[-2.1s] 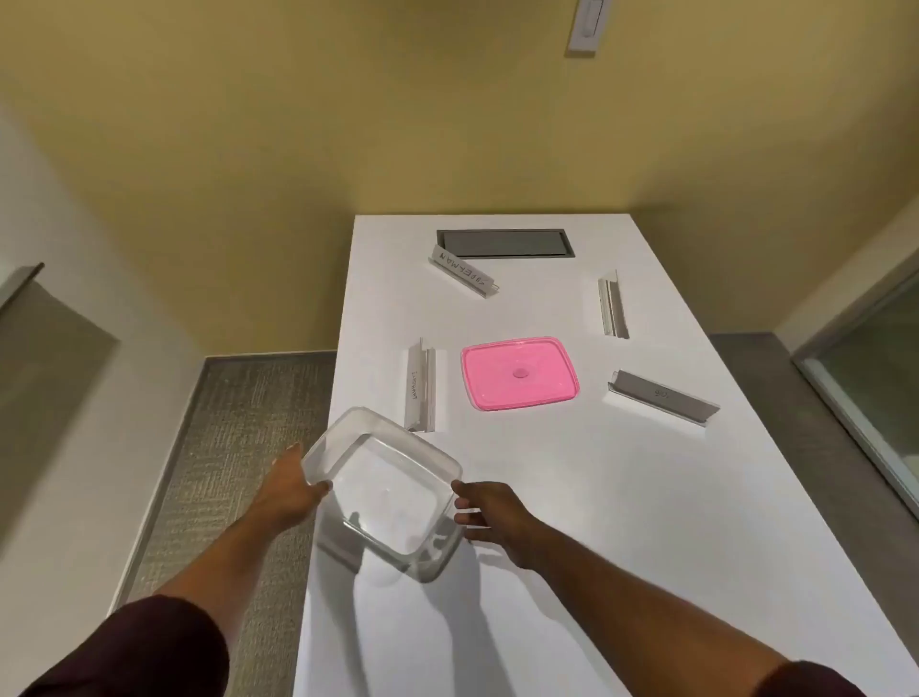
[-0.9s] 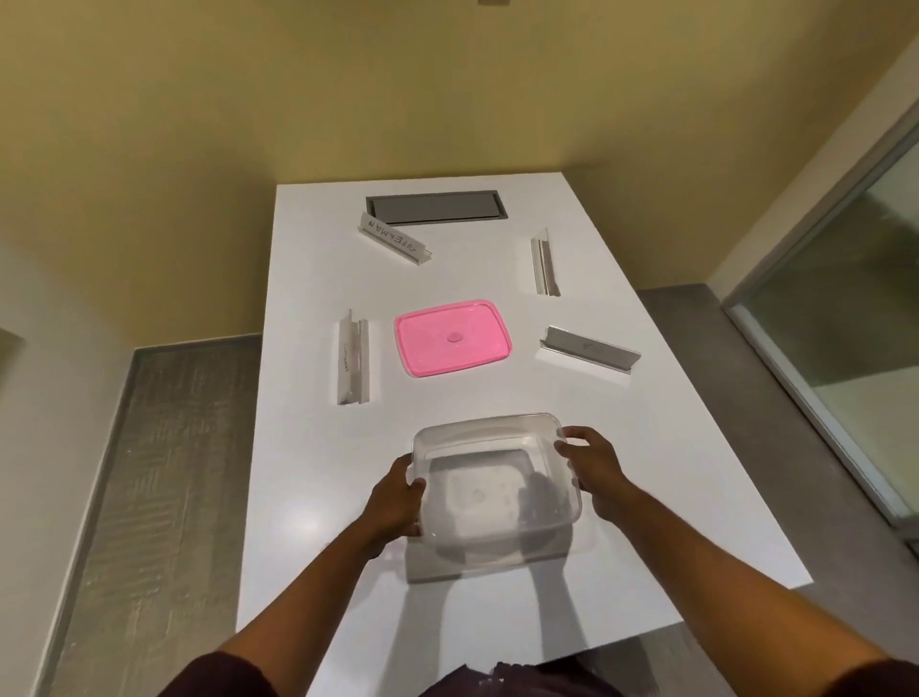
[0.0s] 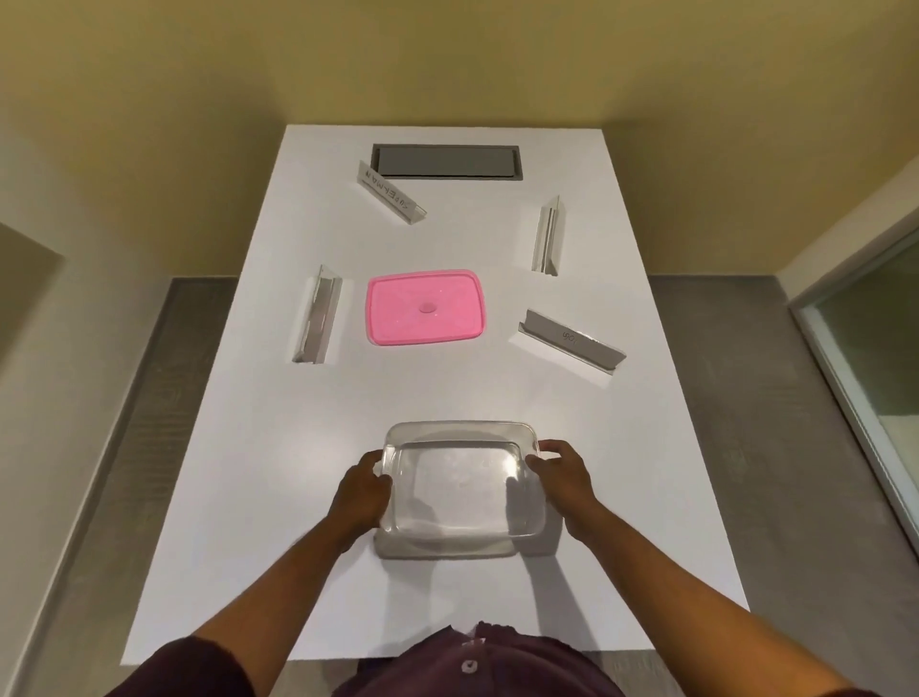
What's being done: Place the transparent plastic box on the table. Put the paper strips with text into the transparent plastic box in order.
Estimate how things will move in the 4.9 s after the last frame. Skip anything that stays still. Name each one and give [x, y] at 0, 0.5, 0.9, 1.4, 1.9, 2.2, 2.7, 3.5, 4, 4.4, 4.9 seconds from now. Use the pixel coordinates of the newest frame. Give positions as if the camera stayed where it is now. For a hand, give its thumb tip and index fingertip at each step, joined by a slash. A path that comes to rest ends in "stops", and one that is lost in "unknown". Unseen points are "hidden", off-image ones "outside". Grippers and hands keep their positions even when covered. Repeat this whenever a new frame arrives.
ELEPHANT text strip: [316, 316] [316, 316] [316, 316] [315, 319] [314, 311] [351, 322] [429, 342] [460, 396] [460, 450] [467, 497] [463, 508]
left hand: [379, 480]/[389, 453] [366, 438]/[361, 450] [297, 376]/[307, 390] [288, 345]/[297, 357] [288, 337]/[293, 343] [306, 352]/[302, 350] [418, 361]/[415, 359] [440, 432]/[429, 394] [424, 461]/[428, 421] [436, 506]/[445, 465] [417, 507]/[421, 495]
right hand: [529, 457]/[535, 450] [532, 406]/[546, 417] [413, 327]/[428, 325] [308, 265]/[329, 256] [312, 260]/[322, 253] [388, 283]/[401, 284] [471, 372]/[468, 375] [502, 384]/[527, 320] [486, 457]/[479, 417] [498, 503]/[490, 462] [495, 515]/[489, 486]

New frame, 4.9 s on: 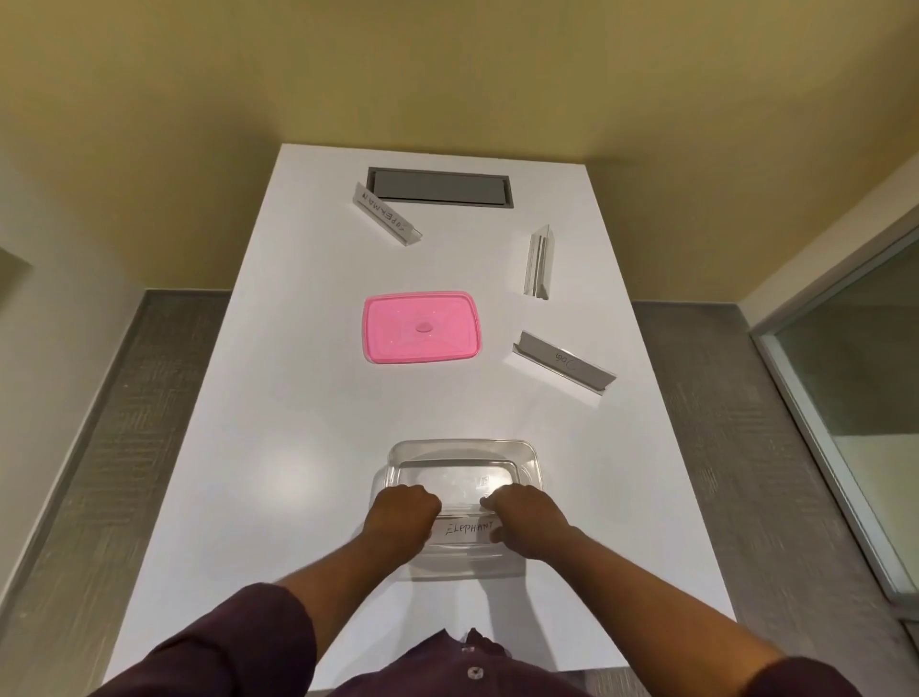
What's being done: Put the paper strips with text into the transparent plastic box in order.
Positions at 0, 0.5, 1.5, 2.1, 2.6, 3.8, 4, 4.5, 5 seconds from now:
DOG text strip: [564, 362] [564, 362] [564, 362] [564, 362] [561, 360] [469, 384] [452, 414] [474, 475] [464, 493]
left hand: [419, 527]/[422, 514] [411, 532]/[420, 523] [455, 474]/[446, 486] [515, 356]/[510, 356] [541, 338]/[528, 326] [479, 395]/[466, 379] [453, 427]/[453, 404] [455, 483]/[465, 443] [427, 488]/[442, 475]
right hand: [495, 534]/[488, 505] [497, 534]/[486, 511] [484, 487]/[486, 475] [594, 381]/[597, 378] [603, 371]/[606, 364] [481, 426]/[478, 422] [491, 414]/[508, 385] [504, 483]/[489, 444] [513, 491]/[485, 469]

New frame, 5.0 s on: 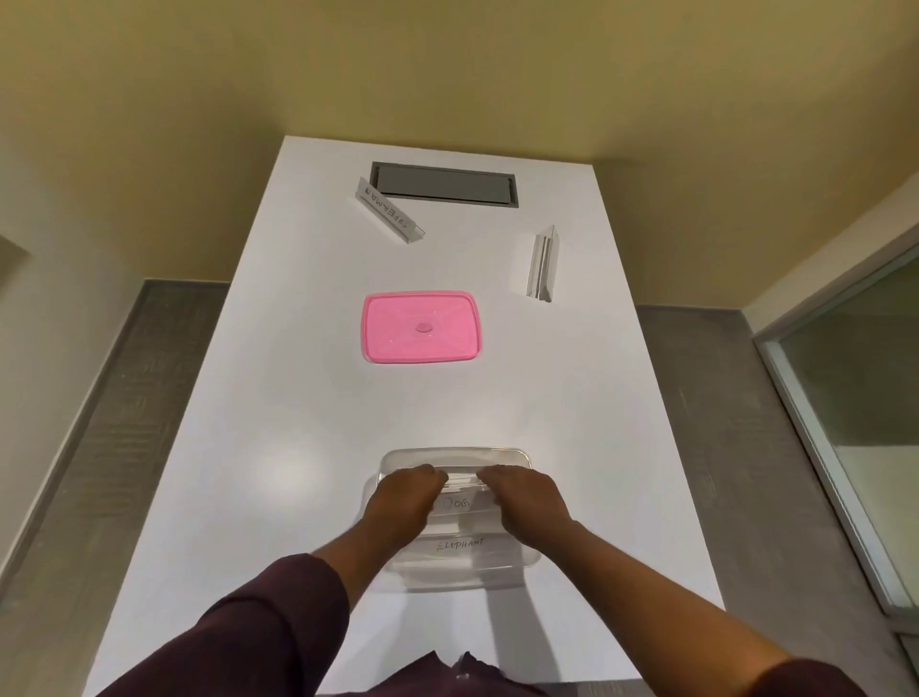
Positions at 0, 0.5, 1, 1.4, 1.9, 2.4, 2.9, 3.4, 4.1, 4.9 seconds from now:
BATMAN text strip: [543, 264] [543, 264] [543, 264] [543, 264] [543, 264] [541, 260] [533, 288] [501, 304] [455, 366] [457, 488]
left hand: [422, 494]/[438, 480] [428, 485]/[434, 481] [468, 456]/[470, 447] [428, 379]/[420, 359] [391, 393]/[374, 362] [390, 395]/[374, 363] [399, 381]/[384, 344] [490, 380]/[506, 310] [453, 387]/[461, 345] [422, 497]/[421, 463]
right hand: [510, 498]/[482, 475] [514, 490]/[497, 482] [488, 453]/[493, 455] [529, 366]/[528, 373] [534, 285]/[555, 290] [535, 287]/[545, 288] [521, 301]/[522, 314] [492, 331]/[486, 348] [494, 379]/[498, 356] [499, 510]/[492, 458]

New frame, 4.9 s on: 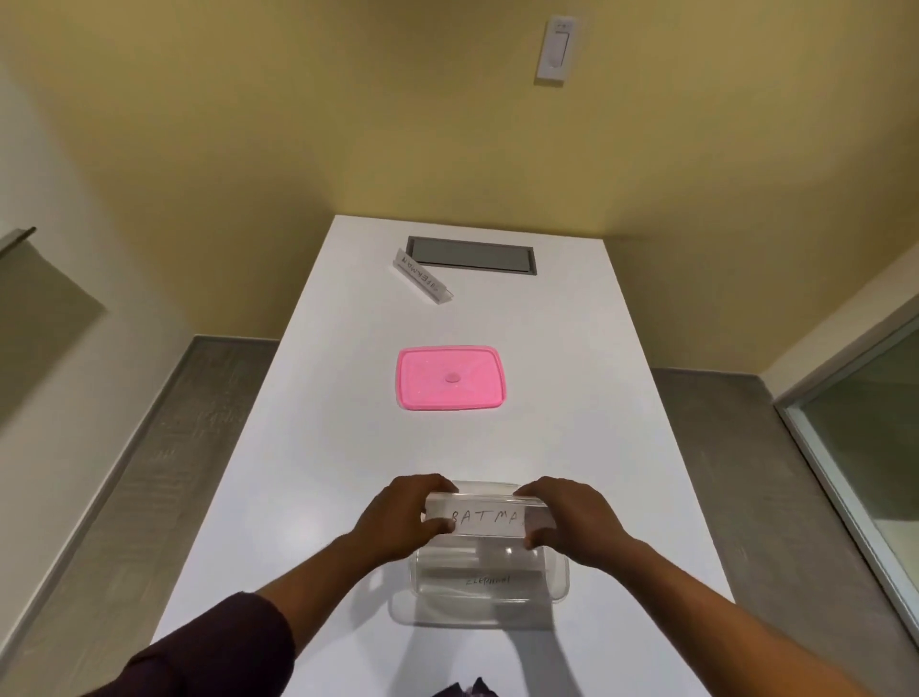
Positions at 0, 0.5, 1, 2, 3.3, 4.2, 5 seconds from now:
BATMAN text strip: [485, 517] [479, 568] [478, 582] stops
SUPERMAN text strip: [422, 276] [422, 276] [422, 276] [422, 276] [417, 273] [468, 332] [475, 438]
left hand: [454, 523]/[453, 492] [428, 557]/[441, 539] [424, 559]/[438, 552] [405, 458]/[415, 450] [370, 402]/[356, 375] [413, 368]/[413, 363] [456, 455]/[456, 426]
right hand: [525, 541]/[518, 493] [543, 564]/[510, 532] [539, 563]/[514, 549] [494, 461]/[503, 473] [437, 290]/[439, 290] [484, 371]/[479, 370] [510, 440]/[515, 403]

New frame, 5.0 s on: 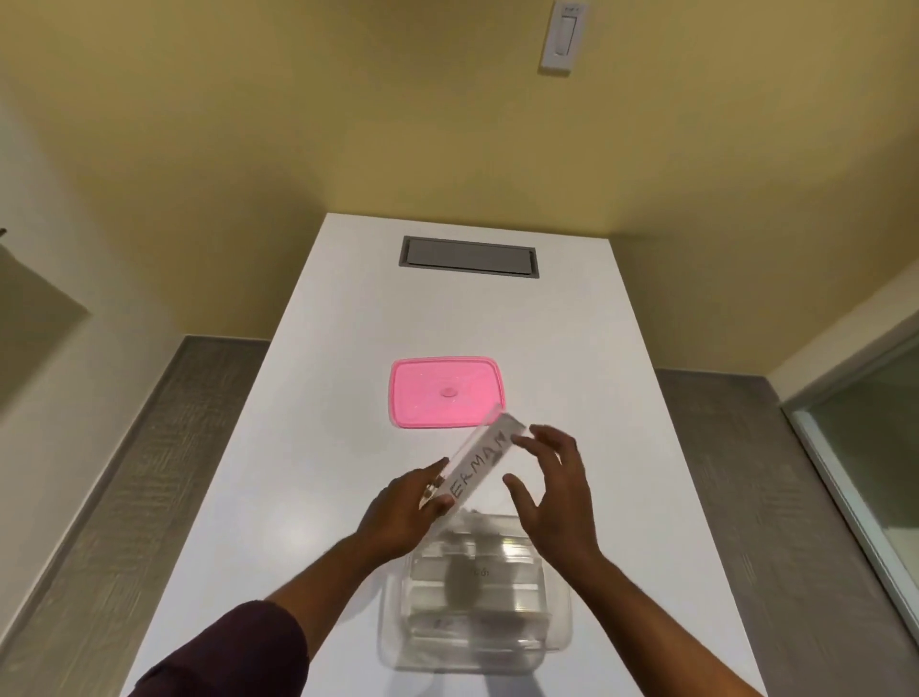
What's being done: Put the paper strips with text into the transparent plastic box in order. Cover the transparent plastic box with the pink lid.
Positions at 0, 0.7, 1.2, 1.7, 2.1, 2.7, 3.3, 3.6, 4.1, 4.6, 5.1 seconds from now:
pink plastic lid: [448, 392] [448, 392] [448, 392] [448, 392] [448, 392] [448, 392] [450, 390] [462, 386] [480, 393] [493, 391] [509, 457]
SUPERMAN text strip: [471, 471] [480, 570] stops
left hand: [450, 492]/[450, 457] [444, 566]/[462, 537] [440, 569]/[453, 541] [420, 571]/[441, 558] [452, 527]/[463, 520] [393, 426]/[389, 415] [408, 392]/[392, 389] [409, 386]/[394, 381] [424, 394]/[421, 375] [481, 389]/[474, 384] [447, 476]/[428, 456]
right hand: [509, 479]/[515, 438] [534, 587]/[510, 550] [526, 574]/[507, 548] [544, 569]/[523, 558] [514, 528]/[507, 521] [510, 403]/[519, 397] [497, 377]/[516, 375] [521, 377]/[534, 377] [507, 424]/[527, 401] [502, 427]/[497, 396] [545, 454]/[555, 428]

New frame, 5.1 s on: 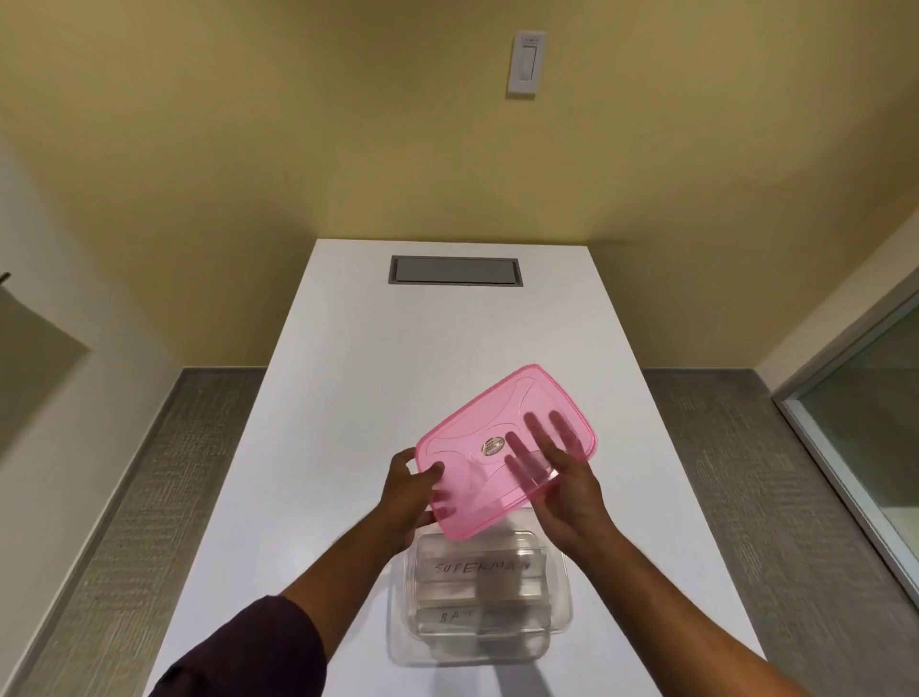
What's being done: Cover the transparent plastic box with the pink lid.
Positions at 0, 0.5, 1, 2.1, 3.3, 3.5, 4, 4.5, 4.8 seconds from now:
pink plastic lid: [501, 448] [494, 536] [487, 585] [481, 572] stops
left hand: [443, 469]/[424, 454] [431, 516]/[413, 483] [439, 563]/[407, 525] [407, 526]/[407, 524] [415, 498]/[412, 526] [409, 507]/[414, 531] [405, 510]/[413, 533] [399, 526]/[395, 562] [408, 546]/[401, 577]
right hand: [532, 440]/[541, 417] [558, 506]/[562, 487] [542, 548]/[565, 524] [533, 534]/[551, 519] [541, 477]/[545, 517] [537, 489]/[536, 526] [543, 505]/[538, 530] [552, 529]/[558, 562] [550, 547]/[565, 570]

